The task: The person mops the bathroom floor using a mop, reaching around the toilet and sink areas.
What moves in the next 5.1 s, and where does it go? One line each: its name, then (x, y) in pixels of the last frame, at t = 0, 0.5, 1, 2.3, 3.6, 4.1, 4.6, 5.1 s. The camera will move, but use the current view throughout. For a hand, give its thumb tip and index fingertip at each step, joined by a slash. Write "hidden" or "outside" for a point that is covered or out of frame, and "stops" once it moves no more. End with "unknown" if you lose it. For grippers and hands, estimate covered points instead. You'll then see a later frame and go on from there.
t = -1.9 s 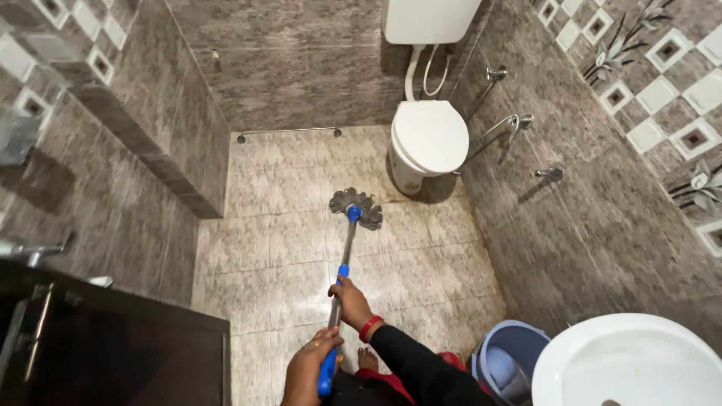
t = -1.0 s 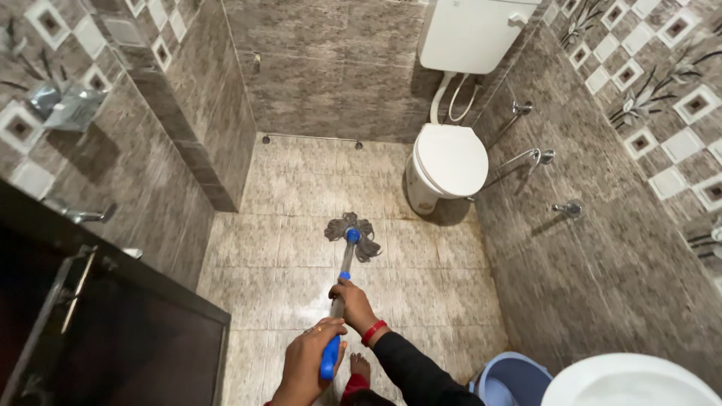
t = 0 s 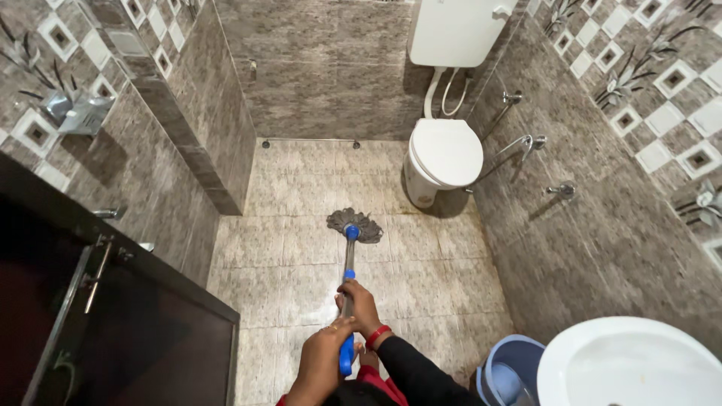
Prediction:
string mop with blue and steel handle: (350, 274) (348, 268) (355, 216) (355, 234) (331, 278) (344, 220) (340, 238) (325, 291)
left hand: (359, 344)/(358, 326) (359, 336)/(359, 328) (366, 274)/(362, 245) (380, 282)/(378, 246) (353, 338)/(350, 321) (366, 265)/(362, 257) (355, 300)/(349, 291) (339, 369)/(332, 360)
right hand: (340, 298)/(341, 289) (345, 294)/(340, 290) (352, 243)/(349, 237) (358, 245)/(357, 244) (333, 296)/(333, 297) (342, 257)/(344, 247) (338, 266)/(334, 259) (324, 313)/(320, 314)

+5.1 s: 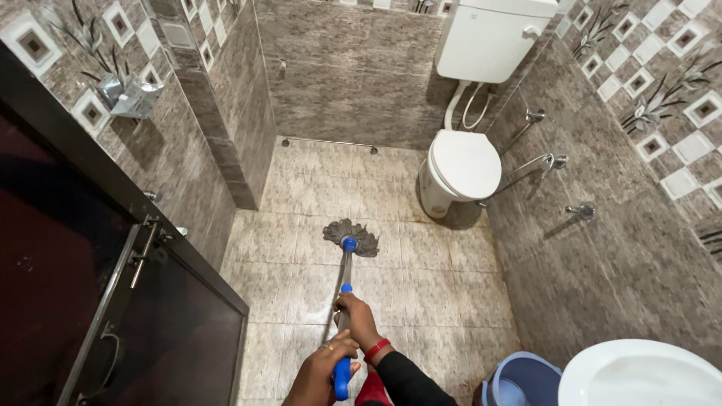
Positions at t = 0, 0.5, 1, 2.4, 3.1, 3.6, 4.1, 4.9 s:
string mop with blue and steel handle: (345, 288) (358, 249) (362, 239) (360, 235) (341, 282) (342, 280) (357, 237) (342, 284)
left hand: (358, 366)/(351, 356) (375, 312)/(371, 305) (375, 306)/(374, 300) (381, 294)/(377, 287) (339, 363)/(338, 353) (348, 351)/(345, 339) (374, 294)/(372, 288) (345, 362)/(341, 350)
right hand: (341, 309)/(337, 310) (354, 276)/(348, 271) (357, 269)/(352, 263) (356, 263)/(351, 259) (326, 309)/(327, 305) (333, 305)/(330, 302) (353, 266)/(347, 262) (333, 310)/(330, 305)

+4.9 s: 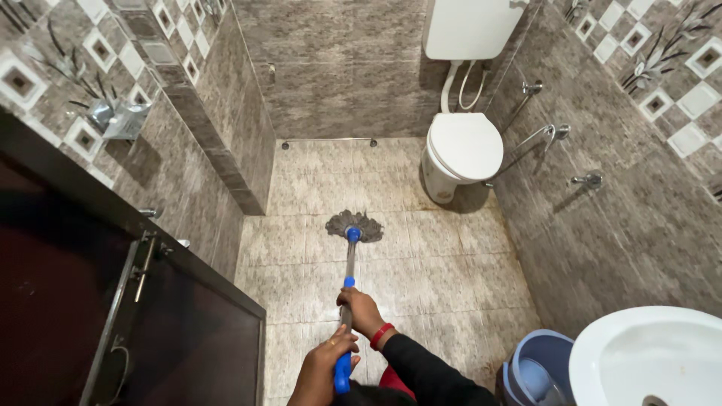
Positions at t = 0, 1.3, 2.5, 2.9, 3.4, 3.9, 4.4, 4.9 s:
string mop with blue and steel handle: (350, 282) (352, 250) (355, 240) (353, 247) (344, 275) (346, 259) (360, 240) (355, 268)
left hand: (357, 358)/(352, 347) (358, 316)/(363, 315) (370, 301)/(369, 292) (361, 314)/(365, 301) (349, 351)/(347, 342) (354, 328)/(352, 321) (373, 305)/(372, 300) (363, 343)/(364, 336)
right hand: (344, 308)/(341, 304) (350, 278)/(346, 274) (355, 267)/(349, 263) (352, 273)/(347, 271) (342, 301)/(336, 296) (344, 284)/(339, 280) (360, 266)/(353, 262) (356, 293)/(349, 289)

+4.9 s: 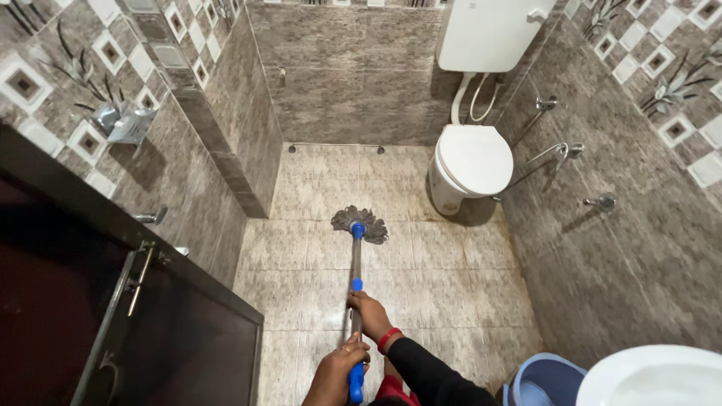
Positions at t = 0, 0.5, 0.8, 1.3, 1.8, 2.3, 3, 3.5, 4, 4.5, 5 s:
string mop with blue and steel handle: (357, 284) (350, 291) (357, 276) (361, 263) (356, 288) (360, 285) (364, 273) (354, 301) (364, 272) (369, 268) (357, 309)
left hand: (362, 366)/(364, 359) (354, 372)/(356, 365) (358, 353)/(363, 347) (367, 339)/(374, 332) (362, 369)/(364, 361) (362, 370)/(367, 361) (368, 351)/(373, 344) (356, 388)/(358, 381) (367, 342)/(371, 337) (380, 330)/(380, 334) (359, 393)/(365, 383)
right hand: (356, 309)/(349, 304) (350, 316)/(343, 311) (356, 304)/(352, 298) (363, 292)/(356, 286) (356, 313)/(350, 308) (359, 311)/(352, 308) (362, 301)/(355, 294) (352, 324)/(345, 318) (362, 291)/(357, 293) (369, 291)/(363, 288) (353, 327)/(350, 323)

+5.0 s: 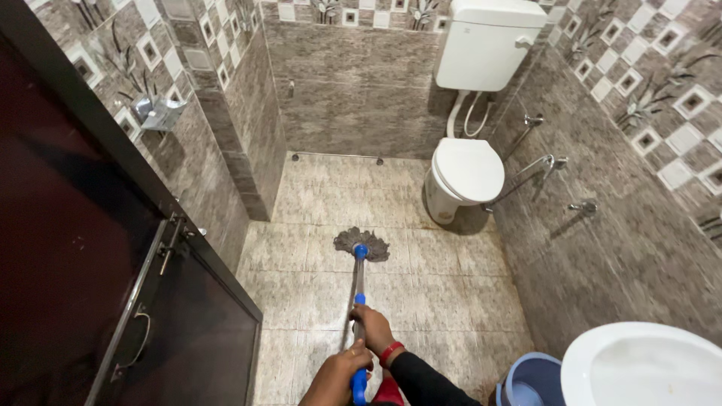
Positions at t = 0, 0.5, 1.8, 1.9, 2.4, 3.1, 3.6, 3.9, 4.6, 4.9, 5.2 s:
string mop with blue and steel handle: (360, 299) (369, 290) (381, 297) (382, 295) (397, 240) (358, 277) (374, 261) (393, 229) (369, 245) (352, 251) (362, 234)
left hand: (362, 372)/(368, 363) (371, 363)/(382, 353) (379, 378)/(387, 371) (380, 377)/(386, 368) (391, 297)/(400, 292) (326, 346)/(333, 341) (355, 322)/(357, 320) (379, 277)/(382, 277) (344, 281)/(350, 288) (331, 292)/(330, 297) (340, 272)/(340, 274)
right hand: (355, 319)/(351, 316) (364, 312)/(359, 310) (375, 322)/(369, 316) (376, 320)/(370, 313) (391, 267)/(385, 261) (343, 303)/(343, 294) (366, 286)/(362, 280) (384, 256)/(380, 249) (353, 269)/(354, 262) (342, 277)/(340, 269) (353, 262)/(351, 254)

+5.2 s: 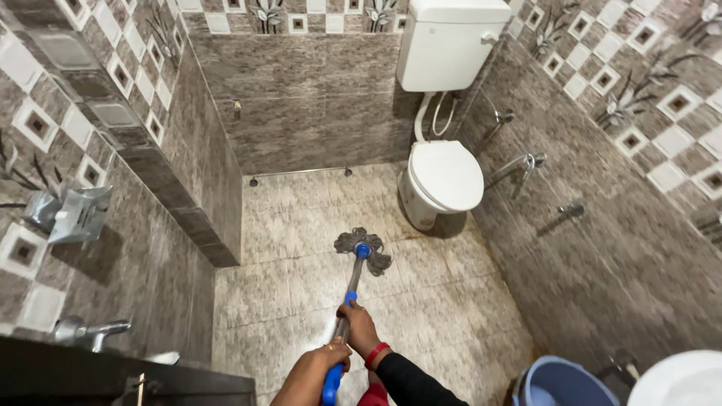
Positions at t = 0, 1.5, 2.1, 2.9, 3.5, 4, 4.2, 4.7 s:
string mop with blue and steel handle: (351, 297) (331, 316) (343, 244) (315, 315) (314, 244) (315, 252) (308, 278) (299, 298)
left hand: (339, 367)/(339, 368) (316, 400)/(324, 397) (343, 304)/(350, 300) (316, 397)/(327, 385) (320, 306)/(327, 296) (321, 325)/(327, 314) (312, 358)/(318, 345) (317, 374)/(325, 357)
right hand: (344, 322)/(340, 313) (322, 347)/(319, 339) (342, 273)/(334, 267) (313, 341)/(310, 338) (318, 274)/(313, 270) (314, 287)/(310, 280) (305, 314)/(302, 307) (305, 328)/(301, 325)

